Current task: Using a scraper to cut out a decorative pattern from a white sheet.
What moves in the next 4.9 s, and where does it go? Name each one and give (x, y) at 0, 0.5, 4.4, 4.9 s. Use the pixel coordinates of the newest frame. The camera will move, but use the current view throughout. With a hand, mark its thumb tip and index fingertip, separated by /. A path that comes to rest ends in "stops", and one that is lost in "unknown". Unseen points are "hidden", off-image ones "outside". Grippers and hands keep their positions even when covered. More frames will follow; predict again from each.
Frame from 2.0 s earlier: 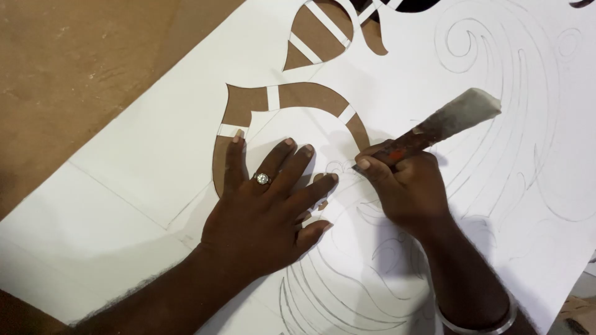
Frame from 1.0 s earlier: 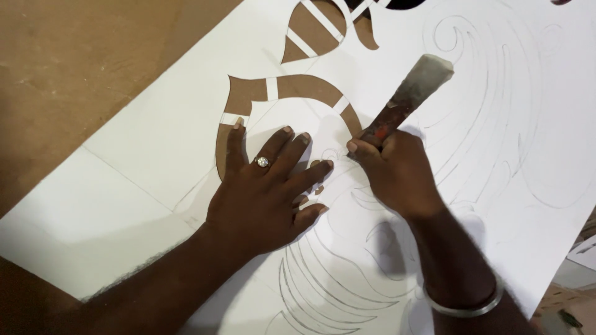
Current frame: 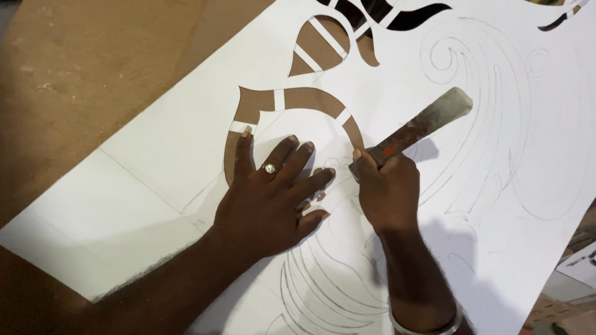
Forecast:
large white stencil sheet: (377, 126) (377, 126) (388, 104) (377, 135)
left hand: (324, 216)/(326, 172) (323, 213)/(325, 171) (343, 211)/(353, 168) (323, 271)/(337, 235)

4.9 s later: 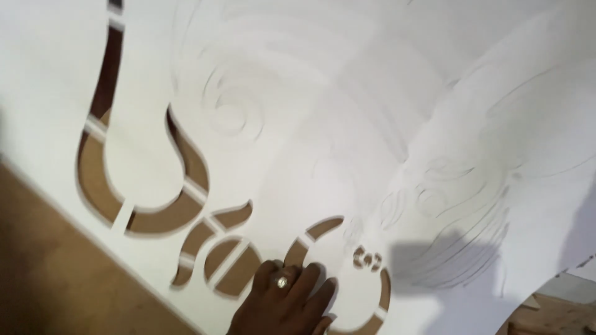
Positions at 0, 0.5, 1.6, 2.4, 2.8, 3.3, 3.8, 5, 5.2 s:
long metal scraper blade: hidden hidden (412, 259) (408, 254) (405, 250) (402, 248) (402, 246) (396, 246) (396, 247)
large white stencil sheet: (335, 158) (299, 180) (301, 175) stops
left hand: (325, 321)/(327, 278) (301, 305)/(306, 256) (314, 306)/(315, 251) stops

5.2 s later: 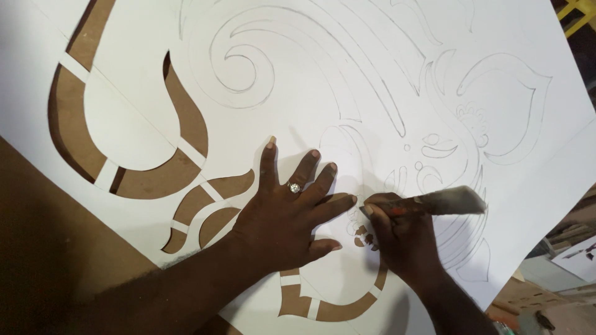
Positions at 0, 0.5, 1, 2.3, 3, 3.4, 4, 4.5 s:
long metal scraper blade: (424, 205) (448, 224) (437, 253) (433, 214) (431, 214) (437, 235) (438, 230) (448, 242)
left hand: (337, 248)/(350, 197) (335, 246)/(350, 196) (337, 246)/(346, 198) (339, 245)/(348, 196) (338, 249)/(349, 202) (337, 251)/(349, 204) (337, 255)/(346, 212) (333, 255)/(348, 211)
right hand: (371, 207)/(366, 206) (382, 211)/(378, 210) (381, 230)/(379, 225) (379, 202)/(370, 205) (377, 206)/(366, 209) (383, 218)/(373, 217) (381, 214)/(373, 215) (391, 223)/(384, 218)

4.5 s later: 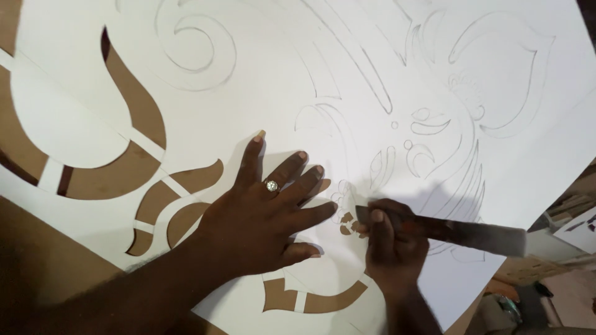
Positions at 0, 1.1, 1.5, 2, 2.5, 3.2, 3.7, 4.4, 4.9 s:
long metal scraper blade: (440, 230) (435, 238) (439, 235) (425, 181) (432, 186) (414, 176) (410, 176) (387, 155) (381, 168)
right hand: (378, 212)/(372, 207) (367, 214)/(364, 207) (368, 214)/(364, 209) (351, 196)/(347, 194) (359, 186)/(353, 186) (347, 192)/(343, 192) (343, 194)/(342, 194) (339, 193)/(347, 197) (337, 197)/(338, 194)

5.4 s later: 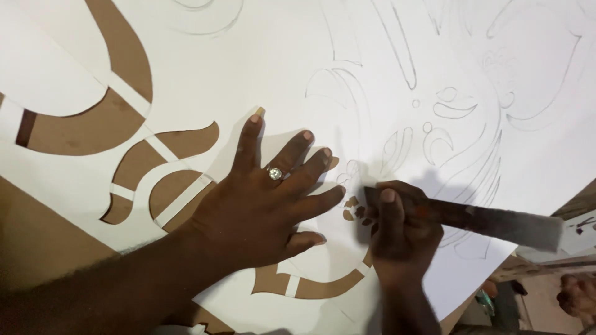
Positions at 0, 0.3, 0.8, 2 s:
long metal scraper blade: (461, 217) (469, 226) (457, 203) (451, 185)
right hand: (391, 191)/(380, 188) (402, 195)/(393, 191) (385, 184)/(376, 185) (377, 177)/(366, 184)

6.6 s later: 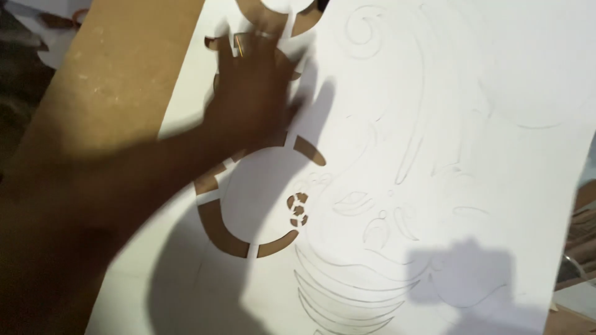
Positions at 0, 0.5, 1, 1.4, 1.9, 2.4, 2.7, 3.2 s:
long metal scraper blade: hidden hidden (453, 320) (420, 184) (409, 173) (407, 173) (410, 174) (406, 157)
large white stencil sheet: (368, 126) (392, 128) stops
left hand: (301, 121)/(302, 73) (324, 225)/(330, 179) (326, 228)/(323, 190) (328, 223)/(324, 192) (324, 217)/(320, 194) stops

